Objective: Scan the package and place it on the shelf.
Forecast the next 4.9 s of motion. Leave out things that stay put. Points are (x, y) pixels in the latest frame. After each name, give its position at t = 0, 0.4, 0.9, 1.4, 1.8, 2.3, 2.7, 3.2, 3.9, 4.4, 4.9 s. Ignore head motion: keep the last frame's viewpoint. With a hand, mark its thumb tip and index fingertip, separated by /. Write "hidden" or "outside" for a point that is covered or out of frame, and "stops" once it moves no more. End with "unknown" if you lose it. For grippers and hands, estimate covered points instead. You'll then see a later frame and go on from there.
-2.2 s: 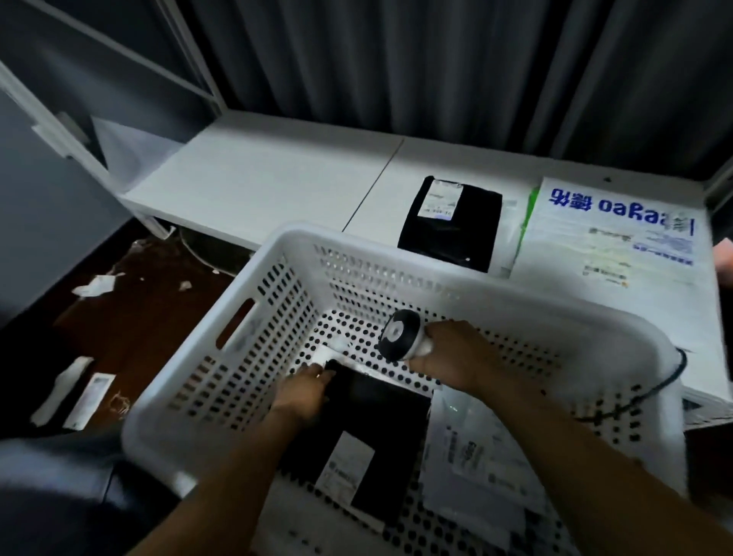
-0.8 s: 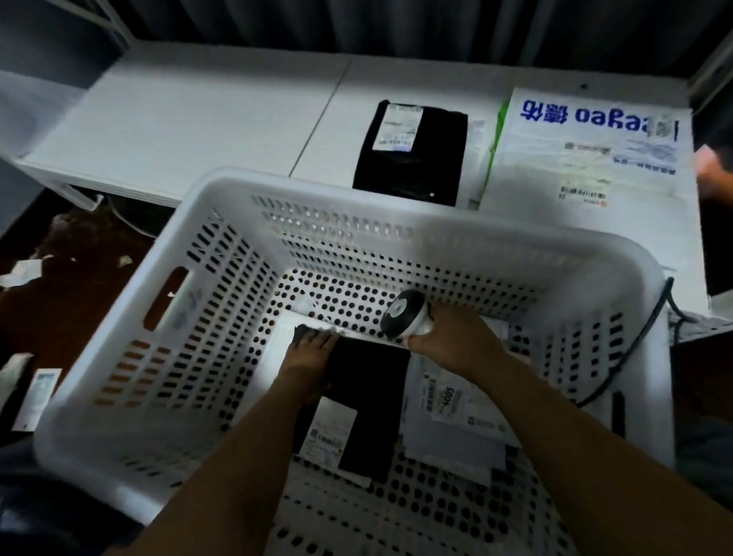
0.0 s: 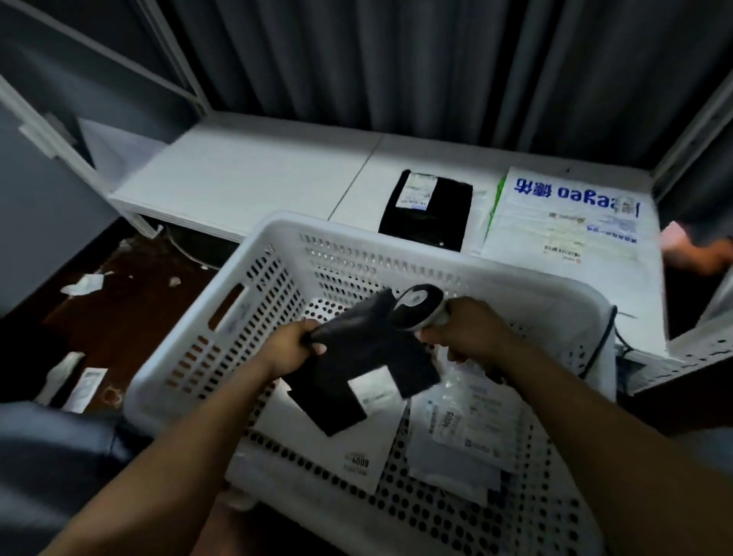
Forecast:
black and grey barcode scanner: (423, 310) (463, 283) (514, 257) (492, 262) (483, 264) (505, 249) (523, 242) outside (725, 179) (561, 236) (422, 317)
flat black mailer with white label: (357, 365) (375, 297) (400, 244) (332, 229) (286, 223) (291, 221) (315, 224) (514, 229) (566, 236) (584, 237) (584, 237)
large white padded envelope: (332, 438) (332, 438) (332, 438) (332, 438) (332, 438) (332, 438) (332, 438) (332, 438) (332, 438) (332, 438) (350, 399)
left hand: (322, 347)/(326, 341) (302, 298)/(303, 280) (328, 293)/(313, 268) (308, 276)/(279, 248) (252, 262)/(229, 235) (255, 257)/(234, 228) (278, 255)/(262, 230) (482, 216)/(479, 205) (543, 202)/(520, 183) (459, 272)/(470, 256) (335, 377)/(334, 351)
right hand: (417, 333)/(424, 331) (447, 315)/(438, 289) (481, 252)/(469, 250) (458, 277)/(463, 270) (463, 293)/(475, 298) (482, 277)/(499, 291) (497, 271)/(510, 277) (725, 191)/outside (694, 188)/(705, 201) (541, 251)/(549, 254) (419, 332)/(435, 335)

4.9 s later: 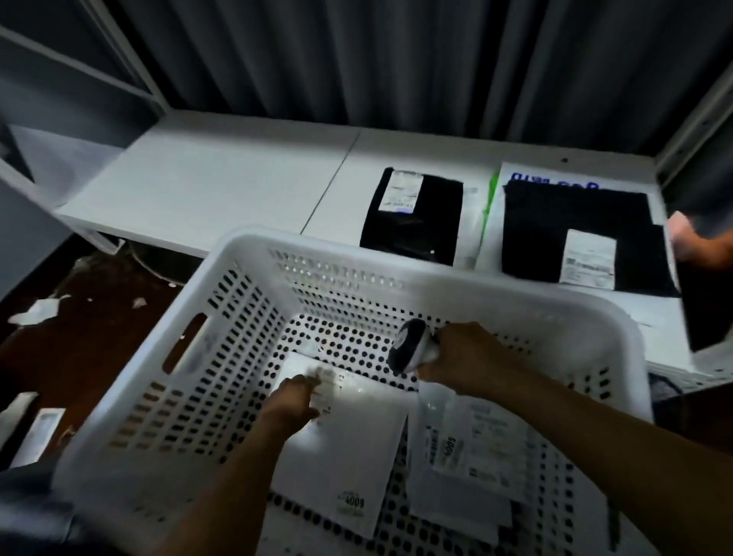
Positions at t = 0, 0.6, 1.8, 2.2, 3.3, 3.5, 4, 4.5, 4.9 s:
black and grey barcode scanner: (417, 349) (400, 327) (549, 249) (478, 275) (469, 271) (536, 228) outside outside (727, 212)
large white padded envelope: (338, 441) (337, 440) (398, 342) (334, 290) (304, 308) (347, 280) (606, 166) (623, 211) (618, 223)
left hand: (321, 410)/(319, 377) (327, 392)/(333, 373) (293, 356)/(277, 312) (259, 344)/(245, 308) (231, 344)/(222, 309) (262, 326)/(251, 296) (475, 238)/(471, 211) (551, 240)/(523, 235) (508, 257)/(499, 229)
right hand: (415, 367)/(434, 371) (397, 342)/(414, 351) (501, 261)/(495, 254) (458, 318)/(463, 282) (461, 310)/(482, 305) (513, 271)/(533, 266) outside outside (701, 222)/(695, 240)

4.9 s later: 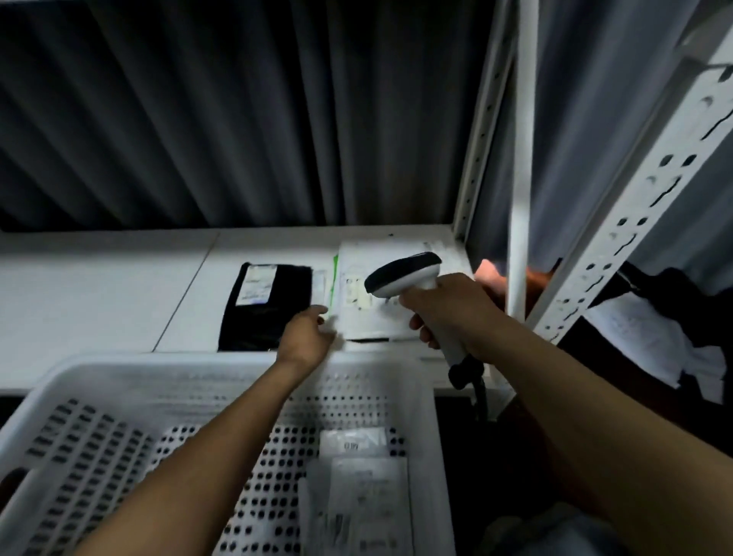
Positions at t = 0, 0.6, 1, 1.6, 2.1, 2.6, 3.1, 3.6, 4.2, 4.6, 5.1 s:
black and grey barcode scanner: (416, 288) (339, 397) (346, 380) (265, 361) (232, 359) (219, 357) (222, 348) (320, 269) (326, 272) (330, 302) (364, 422)
small translucent packet marked 4005: (369, 502) (371, 504) (374, 504) (231, 477) (129, 447) (114, 437) (131, 423) (245, 296) (282, 314) (273, 324) (273, 324)
pale blue-grey pouch with label: outside outside outside outside outside outside outside outside outside outside (357, 525)
left hand: (331, 332)/(324, 309) (349, 511)/(324, 488) (347, 505)/(345, 503) (184, 491)/(187, 463) (57, 502)/(54, 483) (48, 481)/(45, 466) (74, 463)/(66, 449) (202, 302)/(199, 292) (251, 304)/(240, 296) (264, 361)/(266, 338) (332, 531)/(315, 513)
right hand: (404, 297)/(406, 308) (335, 414)/(353, 425) (340, 395)/(354, 406) (259, 391)/(275, 394) (220, 394)/(234, 400) (212, 385)/(225, 402) (215, 374)/(228, 389) (312, 288)/(323, 295) (320, 284)/(331, 293) (328, 320)/(342, 321) (371, 440)/(394, 439)

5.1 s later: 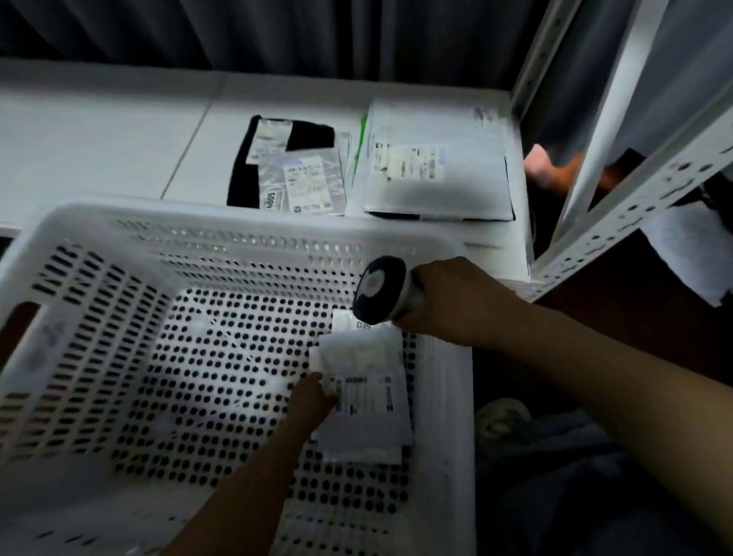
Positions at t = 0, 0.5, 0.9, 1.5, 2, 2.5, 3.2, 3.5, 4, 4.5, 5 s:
black and grey barcode scanner: (389, 292) (368, 282) (366, 270) (267, 256) (227, 215) (253, 205) (370, 94) (386, 103) (349, 128) (375, 254) (381, 284)
pale blue-grey pouch with label: (364, 390) (368, 384) (368, 372) (174, 363) (32, 308) (62, 315) (201, 123) (293, 129) (291, 159) stops
long white bubble mailer marked 6613: (357, 322) (357, 322) (357, 322) (357, 322) (357, 322) (357, 322) (357, 322) (357, 322) (357, 322) (357, 322) (375, 390)
left hand: (340, 392)/(324, 376) (353, 399)/(334, 389) (331, 374)/(335, 381) (147, 370)/(159, 367) (61, 349)/(55, 336) (78, 338)/(83, 325) (178, 169)/(172, 147) (257, 148)/(261, 139) (252, 171)/(244, 156) (333, 345)/(333, 330) (359, 390)/(345, 371)
right hand: (395, 312)/(423, 312) (370, 300)/(395, 303) (368, 291)/(394, 289) (269, 293)/(289, 278) (217, 247)/(234, 278) (237, 241)/(251, 265) (359, 125)/(381, 133) (381, 128)/(397, 135) (351, 152)/(367, 162) (386, 275)/(412, 276) (392, 292)/(401, 285)

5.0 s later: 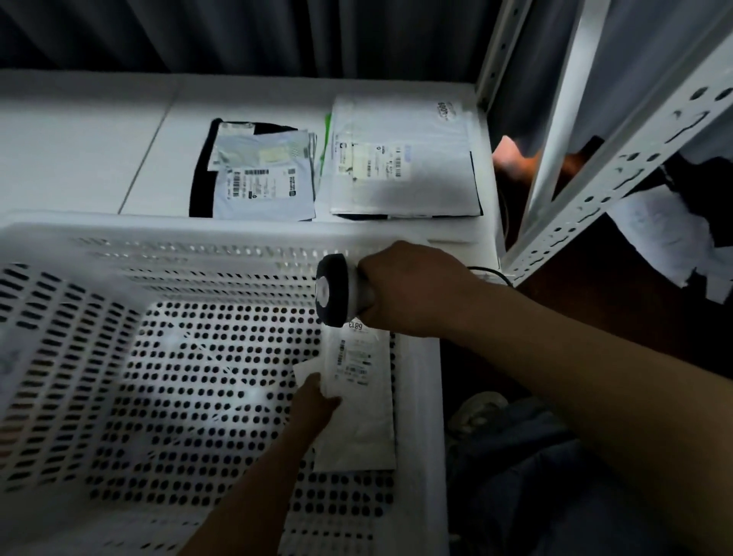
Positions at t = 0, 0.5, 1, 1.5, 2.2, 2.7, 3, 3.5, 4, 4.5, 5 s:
black and grey barcode scanner: (344, 291) (288, 255) (182, 200) (196, 187) (205, 178) (335, 121) (354, 127) (315, 163) (315, 304) (347, 308) (293, 316)
long white bubble mailer marked 6613: (356, 393) (236, 414) outside outside (19, 395) (193, 139) (254, 138) (241, 158) (242, 173) stops
small flat white packet with barcode: (307, 370) (307, 370) (307, 370) (307, 370) (307, 370) (307, 370) (307, 370) (307, 370) (343, 398) (351, 406) (313, 368)
left hand: (339, 396)/(324, 377) (236, 374)/(240, 365) (55, 364)/(50, 342) (44, 355)/(42, 327) (66, 345)/(59, 311) (190, 177)/(178, 145) (233, 155)/(231, 140) (234, 177)/(229, 159) (308, 397)/(301, 370) (326, 404)/(308, 359) (276, 367)/(267, 360)
right hand: (355, 299)/(364, 291) (298, 279)/(327, 273) (195, 244)/(202, 238) (205, 229)/(217, 218) (210, 224)/(225, 211) (324, 150)/(337, 164) (344, 150)/(356, 165) (310, 187)/(332, 203) (314, 325)/(341, 327) (346, 325)/(366, 322) (286, 344)/(312, 338)

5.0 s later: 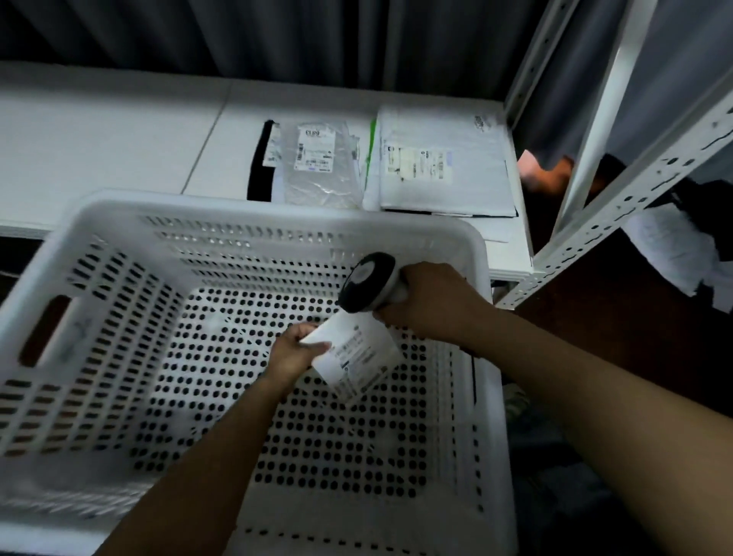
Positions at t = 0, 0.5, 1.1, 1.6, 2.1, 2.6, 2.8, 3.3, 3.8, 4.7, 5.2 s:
black and grey barcode scanner: (376, 285) (432, 264) (568, 207) (601, 179) (587, 162) (478, 120) (430, 137) (422, 149) (661, 176) hidden hidden
small flat white packet with barcode: (354, 353) (342, 295) (283, 173) (293, 176) (309, 187) (296, 154) (314, 154) (315, 169) (308, 164) hidden hidden
left hand: (328, 346)/(320, 340) (270, 266)/(275, 255) (227, 254)/(209, 209) (259, 243)/(245, 204) (265, 231)/(256, 207) (267, 151)/(245, 146) (288, 150)/(280, 149) (287, 158)/(274, 147) (303, 164)/(289, 124) unknown
right hand: (371, 308)/(390, 306) (407, 310)/(413, 289) (487, 242)/(487, 227) (539, 201)/(532, 222) (533, 187)/(531, 215) (459, 141)/(476, 145) (427, 154)/(436, 157) (421, 168)/(437, 178) (615, 240)/(645, 244) unknown

